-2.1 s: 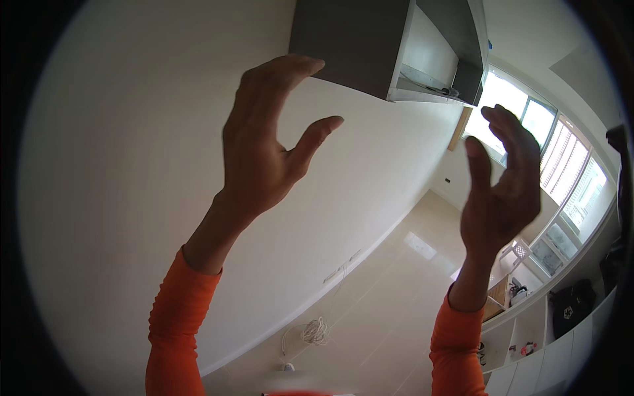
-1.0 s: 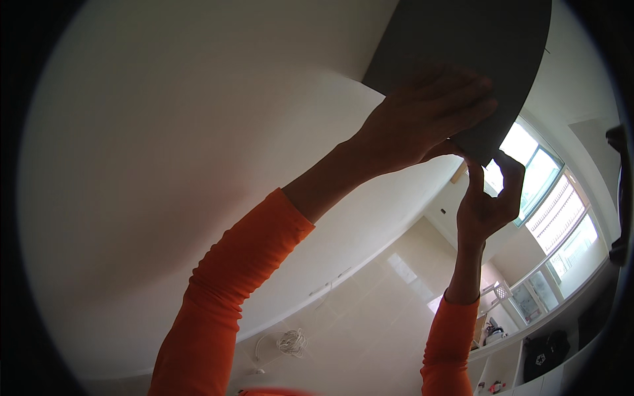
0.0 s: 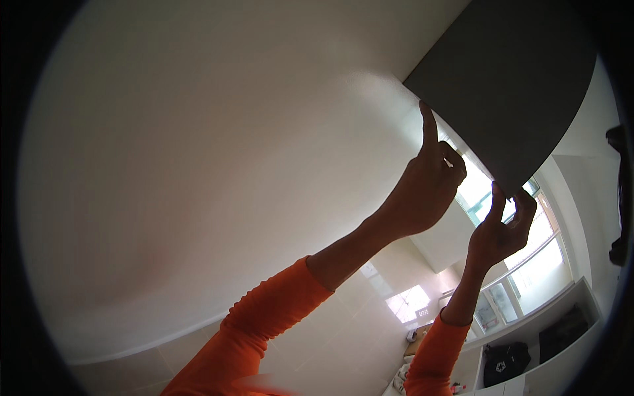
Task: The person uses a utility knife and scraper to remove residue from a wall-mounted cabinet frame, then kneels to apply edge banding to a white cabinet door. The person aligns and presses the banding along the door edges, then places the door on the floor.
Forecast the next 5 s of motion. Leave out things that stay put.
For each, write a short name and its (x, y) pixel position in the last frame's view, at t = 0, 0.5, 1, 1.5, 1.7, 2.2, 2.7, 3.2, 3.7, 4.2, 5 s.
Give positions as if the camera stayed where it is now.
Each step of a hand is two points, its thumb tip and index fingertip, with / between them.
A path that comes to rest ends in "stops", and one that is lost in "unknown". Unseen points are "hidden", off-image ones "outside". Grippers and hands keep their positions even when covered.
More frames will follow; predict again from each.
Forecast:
chisel with blue and black handle: (499, 182) (499, 182) (499, 182) (459, 148) (474, 149) (419, 261) (272, 328) (317, 294) (351, 177) (340, 170) (357, 180)
left hand: (457, 173)/(414, 110) (454, 167)/(408, 106) (421, 142)/(430, 126) (314, 255)/(307, 245) (246, 345)/(241, 344) (234, 369)/(234, 368) (314, 339)/(296, 322) (357, 316)/(329, 279) (206, 389)/(202, 386) outside outside
right hand: (497, 185)/(512, 183) (493, 186)/(510, 185) (530, 225)/(529, 221) (474, 160)/(468, 153) (484, 159)/(483, 156) (434, 273)/(429, 258) (298, 338)/(276, 336) (307, 319)/(319, 304) (360, 187)/(359, 199) (357, 176)/(351, 193) (367, 189)/(365, 204)

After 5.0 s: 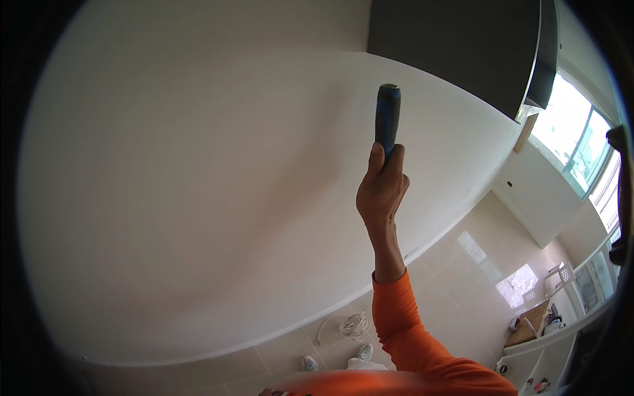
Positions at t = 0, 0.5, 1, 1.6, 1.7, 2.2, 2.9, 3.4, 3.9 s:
chisel with blue and black handle: (385, 141) (387, 144) (413, 151) (424, 169) (425, 181) (444, 185) (394, 305) (476, 312) (527, 287)
left hand: (273, 386)/(276, 385) (270, 378)/(275, 377) (273, 377)/(276, 377) (275, 371)/(279, 371) (275, 371)/(278, 371) (275, 368)/(280, 369) (345, 315)/(345, 315) (525, 101)/(521, 79) unknown
right hand: (376, 140)/(383, 156) (382, 145)/(388, 163) (404, 159)/(411, 174) (415, 175)/(423, 186) (419, 180)/(426, 191) (439, 191)/(445, 202) (394, 304)/(395, 311) (472, 313)/(477, 314) (523, 289)/(525, 290)

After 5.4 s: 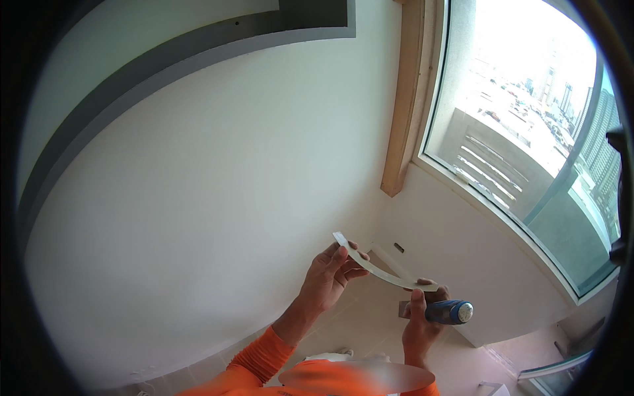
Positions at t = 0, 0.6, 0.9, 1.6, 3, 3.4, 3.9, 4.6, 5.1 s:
chisel with blue and black handle: (436, 312) (418, 144) (392, 102) (365, 77) (364, 62) (368, 63) (394, 77) (352, 122) (323, 111)
gray edge banding strip: (380, 274) (341, 122) (334, 76) (334, 51) (324, 48) (326, 51) (304, 44) (226, 80) (253, 66)
left hand: (339, 247)/(354, 246) (307, 87)/(317, 87) (290, 58)/(302, 56) (277, 44)/(285, 40) (282, 45)/(286, 38) (282, 46)/(284, 40) (281, 46)/(281, 40) (283, 46)/(275, 50) (276, 44)/(262, 55)
right hand: (410, 290)/(419, 286) (377, 127)/(388, 118) (355, 81)/(364, 75) (334, 55)/(343, 53) (330, 45)/(336, 41) (332, 44)/(339, 40) (363, 57)/(365, 57) (331, 120)/(334, 126) (308, 112)/(306, 117)

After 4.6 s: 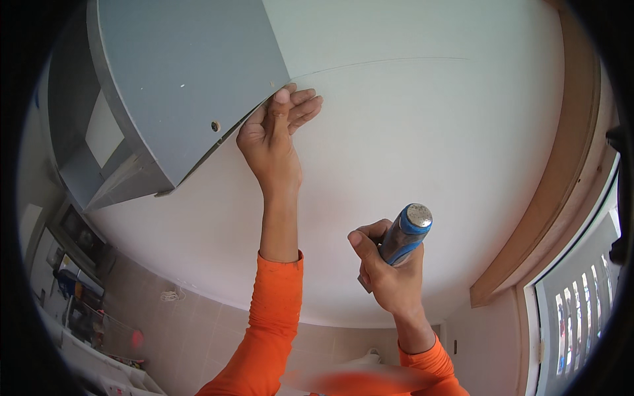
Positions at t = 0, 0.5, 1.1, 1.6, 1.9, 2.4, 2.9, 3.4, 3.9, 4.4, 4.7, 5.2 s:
chisel with blue and black handle: (394, 247) (368, 202) (354, 208) (351, 210) (341, 211) (311, 209) (301, 215) (295, 221) (292, 231) (285, 244) (283, 253) (281, 245)
gray edge banding strip: (228, 133) (206, 144) (202, 148) (200, 146) (198, 144) (205, 137) (198, 138) (195, 139) (192, 137) (188, 142) (188, 138) (188, 147)
left hand: (283, 89)/(292, 89) (267, 88)/(262, 102) (268, 91)/(260, 103) (262, 91)/(256, 101) (265, 86)/(255, 97) (234, 105)/(231, 114) (232, 101)/(229, 116) (212, 114)/(216, 122) (200, 125)/(206, 129) (190, 135)/(198, 136) (187, 138)/(190, 142) (175, 166)/(173, 165)
right hand: (352, 235)/(358, 243) (326, 207)/(329, 208) (315, 219)/(314, 221) (315, 223)/(317, 226) (314, 225)/(317, 225) (301, 217)/(307, 219) (292, 224)/(298, 225) (286, 231)/(293, 230) (286, 241)/(287, 240) (279, 255)/(287, 253) (276, 263)/(285, 260) (273, 256)/(281, 256)

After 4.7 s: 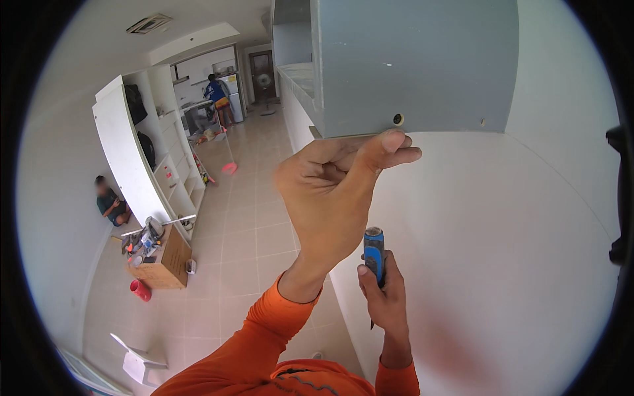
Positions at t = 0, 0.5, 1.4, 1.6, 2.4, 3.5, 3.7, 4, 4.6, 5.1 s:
chisel with blue and black handle: (373, 265) (378, 261) (373, 220) (376, 216) (370, 206) (452, 180) (464, 174) (471, 179) (460, 262) (445, 318)
gray edge banding strip: (391, 134) (388, 133) (369, 132) (369, 132) (374, 138) hidden hidden hidden hidden hidden
left hand: (389, 135)/(391, 136) (364, 138)/(364, 134) (343, 128)/(314, 90) (348, 130)/(312, 89) (375, 151)/(321, 91) (341, 123)/(297, 88) (337, 120)/(296, 87) (314, 107)/(297, 84) (362, 160)/(350, 133) (483, 117)/(490, 120)
right hand: (361, 265)/(368, 269) (364, 261)/(369, 266) (354, 218)/(360, 222) (355, 218)/(362, 218) (350, 209)/(355, 209) (443, 164)/(440, 187) (453, 163)/(456, 185) (458, 165)/(464, 193) (452, 249)/(440, 260) (433, 313)/(429, 312)

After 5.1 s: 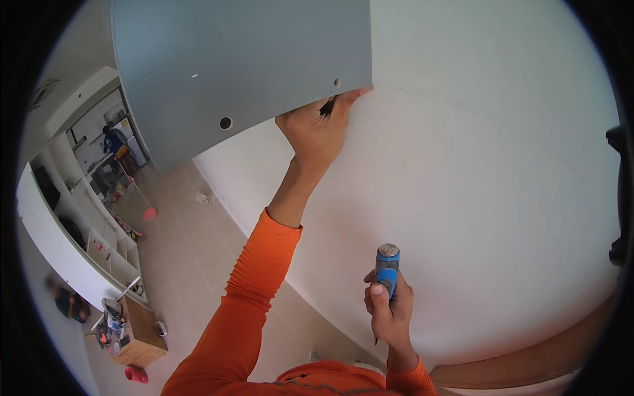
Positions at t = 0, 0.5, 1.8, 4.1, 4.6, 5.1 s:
chisel with blue and black handle: (385, 281) (354, 269) (331, 267) (192, 214) (220, 294) (296, 340)
gray edge banding strip: hidden (279, 132) (344, 104) hidden hidden hidden
left hand: (344, 83)/(353, 83) (292, 111)/(296, 118) (325, 145)/(321, 119) unknown
right hand: (370, 282)/(369, 281) (345, 268)/(340, 275) (318, 267)/(322, 273) (187, 212)/(194, 220) (212, 284)/(224, 288) (294, 340)/(309, 330)

